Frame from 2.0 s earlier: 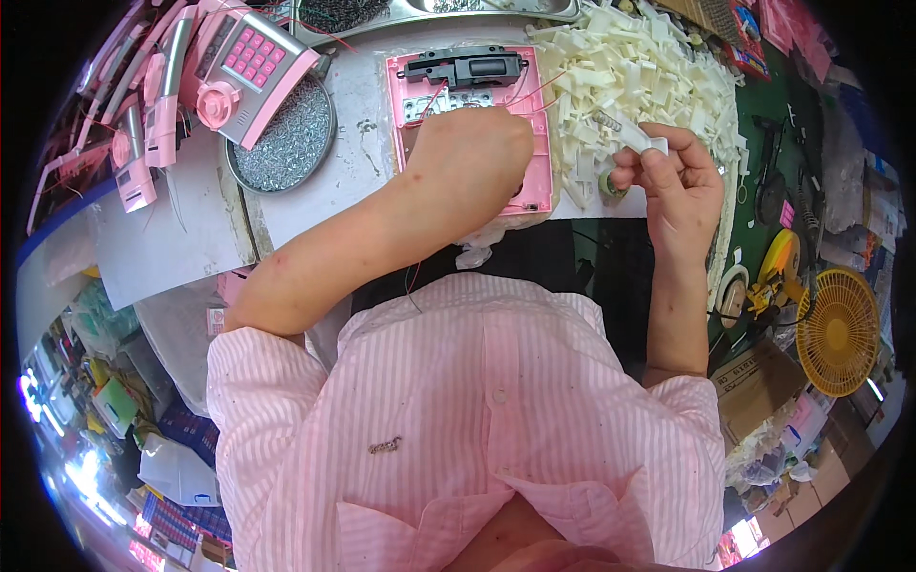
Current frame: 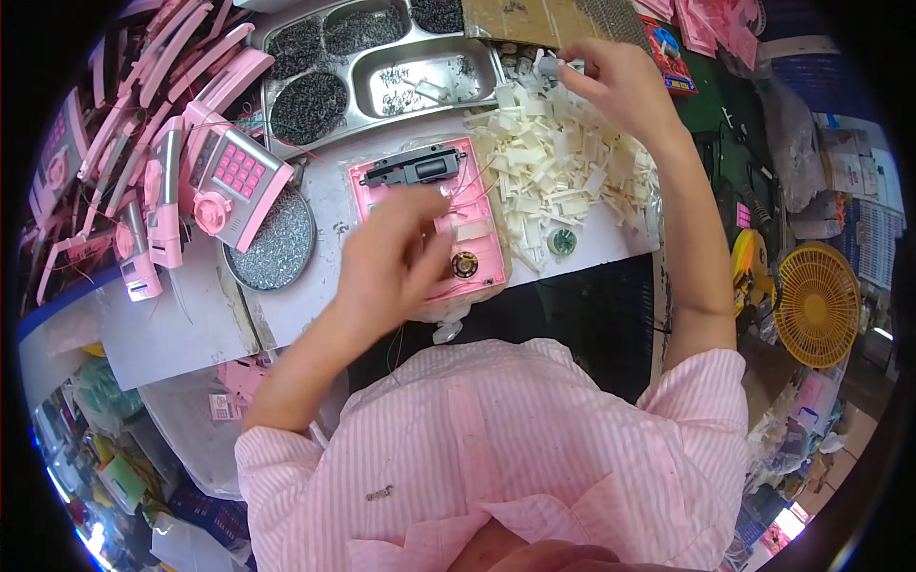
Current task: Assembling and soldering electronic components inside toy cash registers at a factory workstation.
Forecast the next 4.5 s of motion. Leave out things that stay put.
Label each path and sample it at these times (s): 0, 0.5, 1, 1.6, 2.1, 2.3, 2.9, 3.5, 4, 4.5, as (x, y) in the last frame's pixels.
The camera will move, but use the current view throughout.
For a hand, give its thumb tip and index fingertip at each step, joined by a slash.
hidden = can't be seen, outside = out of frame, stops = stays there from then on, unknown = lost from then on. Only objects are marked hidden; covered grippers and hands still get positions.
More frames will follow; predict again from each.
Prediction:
small silver motor: (550, 67) (580, 160) (608, 178) (594, 179) (591, 186) (590, 193) (563, 239) (573, 219) stops
left hand: (453, 231)/(448, 204) (558, 184)/(569, 171) (580, 181)/(577, 161) (588, 189)/(590, 159) (585, 183)/(584, 165) (582, 185)/(583, 169) (556, 227)/(556, 220) (557, 199)/(574, 190) (569, 206)/(580, 189) (567, 204)/(575, 191)
right hand: (568, 78)/(566, 68) (592, 173)/(577, 150) (622, 199)/(614, 150) (597, 204)/(610, 154) (594, 213)/(606, 164) (592, 220)/(601, 170) (582, 255)/(563, 204) (582, 236)/(585, 187) (587, 233)/(598, 183) (583, 233)/(591, 184)

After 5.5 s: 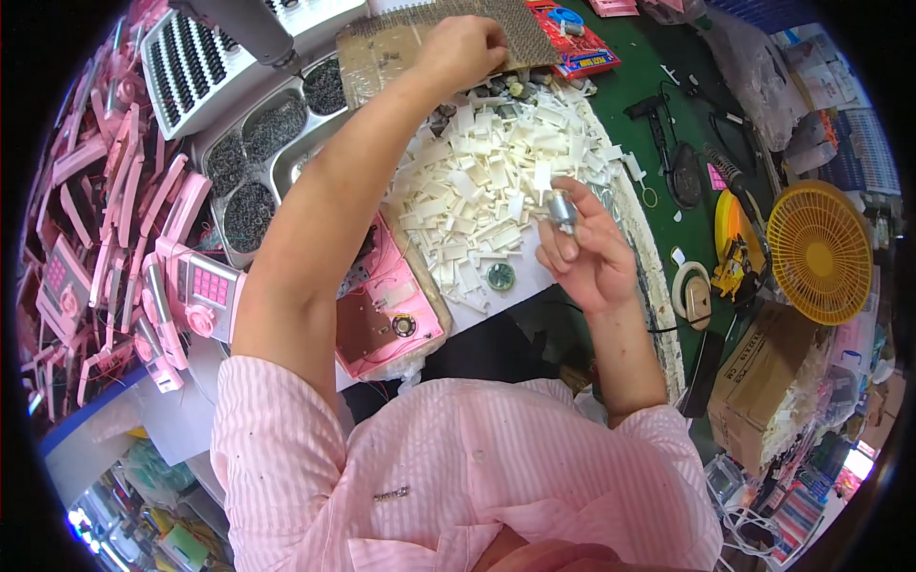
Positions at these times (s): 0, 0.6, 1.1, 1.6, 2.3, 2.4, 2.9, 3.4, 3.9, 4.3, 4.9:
small silver motor: (561, 209) (557, 240) (514, 267) (500, 259) (434, 319) (433, 321) (416, 346) (415, 348) (410, 339) (406, 328) (403, 331)
left hand: (504, 54)/(500, 48) (526, 52)/(517, 48) (483, 34)/(479, 32) (408, 323)/(412, 308) (420, 348)/(393, 311) (420, 346)/(392, 314) (409, 352)/(384, 346) (403, 356)/(386, 351) (398, 350)/(381, 339) (396, 343)/(389, 314) (399, 342)/(393, 331)
right hand: (584, 233)/(549, 177) (565, 260)/(550, 215) (524, 287)/(509, 255) (500, 288)/(486, 247) (439, 339)/(424, 294) (440, 341)/(427, 294) (430, 351)/(406, 335) (421, 356)/(409, 341) (417, 351)/(400, 327) (414, 344)/(403, 312) (417, 330)/(403, 316)

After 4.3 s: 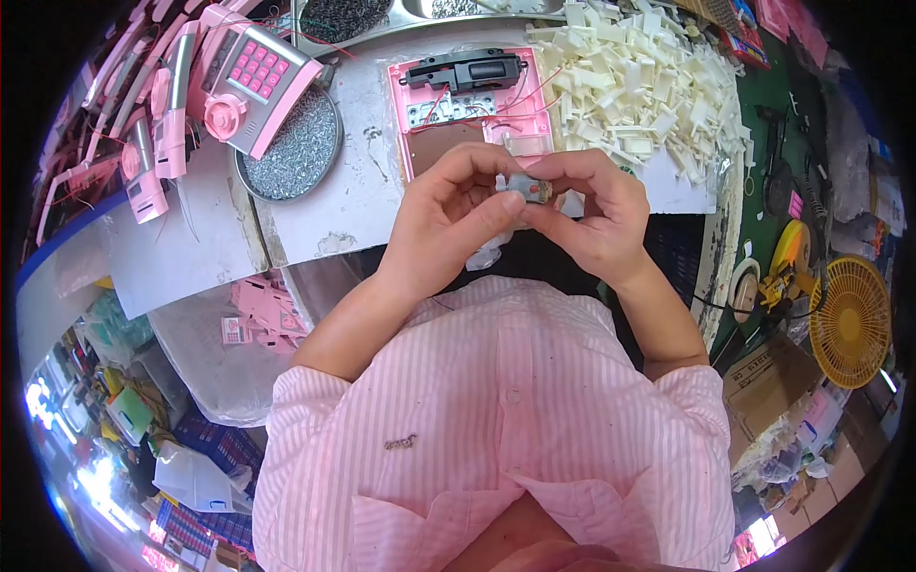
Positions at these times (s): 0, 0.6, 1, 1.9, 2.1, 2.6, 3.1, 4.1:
small silver motor: (527, 189) (519, 192) (518, 198) (623, 164) (628, 169) (542, 118) (626, 119) (522, 105)
thin red wire leads: (525, 97) (525, 97) (525, 97) (535, 88) (535, 89) (431, 105) stops
left hand: (516, 201)/(514, 164) (510, 203)/(503, 188) (521, 207)/(507, 196) (524, 115)/(492, 104) (516, 120)/(490, 116) (446, 116)/(446, 108) (522, 119)/(520, 116) (462, 99)/(455, 90)
right hand: (521, 212)/(531, 168) (541, 196)/(527, 173) (541, 201)/(530, 187) (619, 181)/(632, 151) (622, 185)/(636, 155) (560, 135)/(559, 106) (626, 134)/(638, 105) (537, 123)/(537, 101)

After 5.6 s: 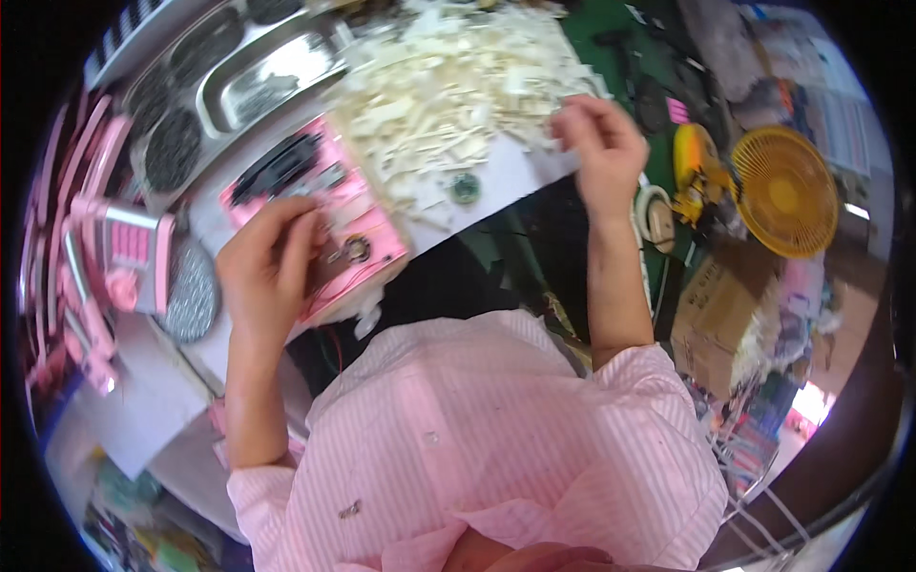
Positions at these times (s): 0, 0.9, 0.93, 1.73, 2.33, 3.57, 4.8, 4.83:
black soldering iron: hidden (539, 185) (515, 186) (455, 196) stops
thin red wire leads: hidden (321, 202) (320, 203) (324, 201) (324, 201) (324, 200) (337, 169) (337, 169)
left hand: (311, 218)/(315, 208) (334, 193)/(324, 185) (334, 193)/(325, 184) (336, 191)/(327, 180) (334, 191)/(325, 179) (334, 191)/(325, 180) (328, 181)/(319, 177) (328, 182)/(318, 178)
right hand: (572, 124)/(571, 112) (563, 195)/(566, 169) (516, 199)/(524, 172) (452, 210)/(461, 178) stops

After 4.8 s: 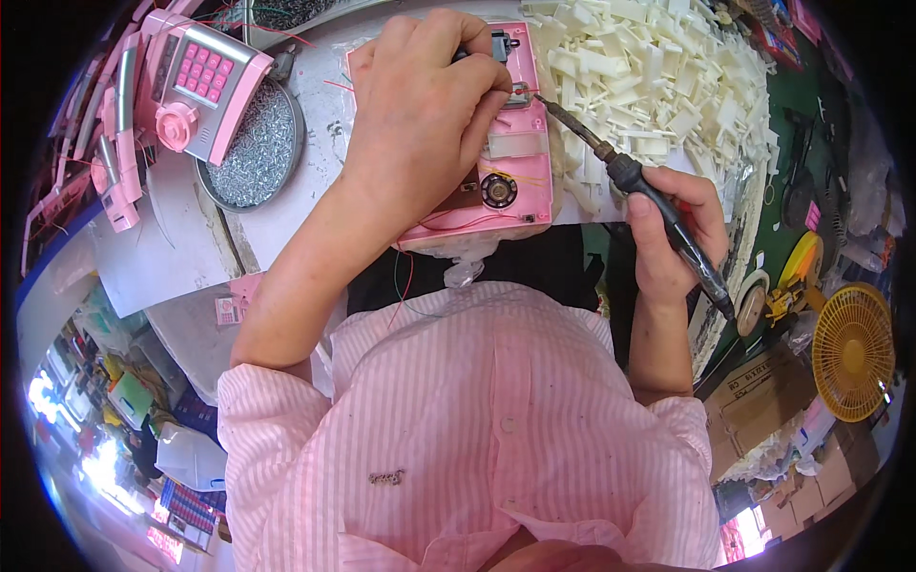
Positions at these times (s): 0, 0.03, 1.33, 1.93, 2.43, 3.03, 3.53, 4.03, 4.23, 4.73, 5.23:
black soldering iron: (634, 186) (634, 186) (618, 200) (629, 194) (629, 188) (640, 185) (638, 178) (626, 177) (623, 175) (631, 178) (633, 179)
right hand: (624, 196)/(647, 169) (623, 196)/(647, 169) (602, 209)/(626, 187) (613, 205)/(639, 182) (612, 203)/(639, 180) (630, 197)/(658, 168) (627, 193)/(652, 160) (614, 190)/(637, 162) (613, 188)/(636, 160) (620, 190)/(644, 162) (620, 192)/(647, 163)

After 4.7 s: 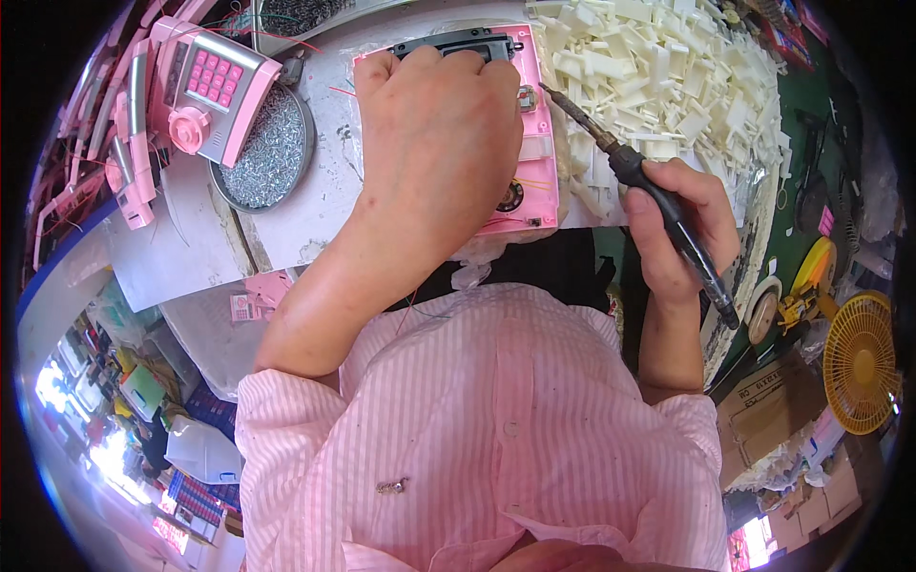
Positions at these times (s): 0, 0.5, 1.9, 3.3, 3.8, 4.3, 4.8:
black soldering iron: (637, 180) (639, 182) (649, 185) (635, 193) (628, 194) stops
left hand: (499, 105)/(488, 99) (499, 105)/(486, 100) (522, 123)/(530, 105) (499, 117)/(498, 101) (498, 116)/(500, 94) (505, 115)/(501, 95) (510, 113)/(511, 93)
right hand: (625, 193)/(650, 164) (626, 195)/(653, 165) (637, 196)/(661, 169) (626, 208)/(648, 181) (617, 209)/(640, 181) (608, 210)/(632, 187) (613, 211)/(636, 187)

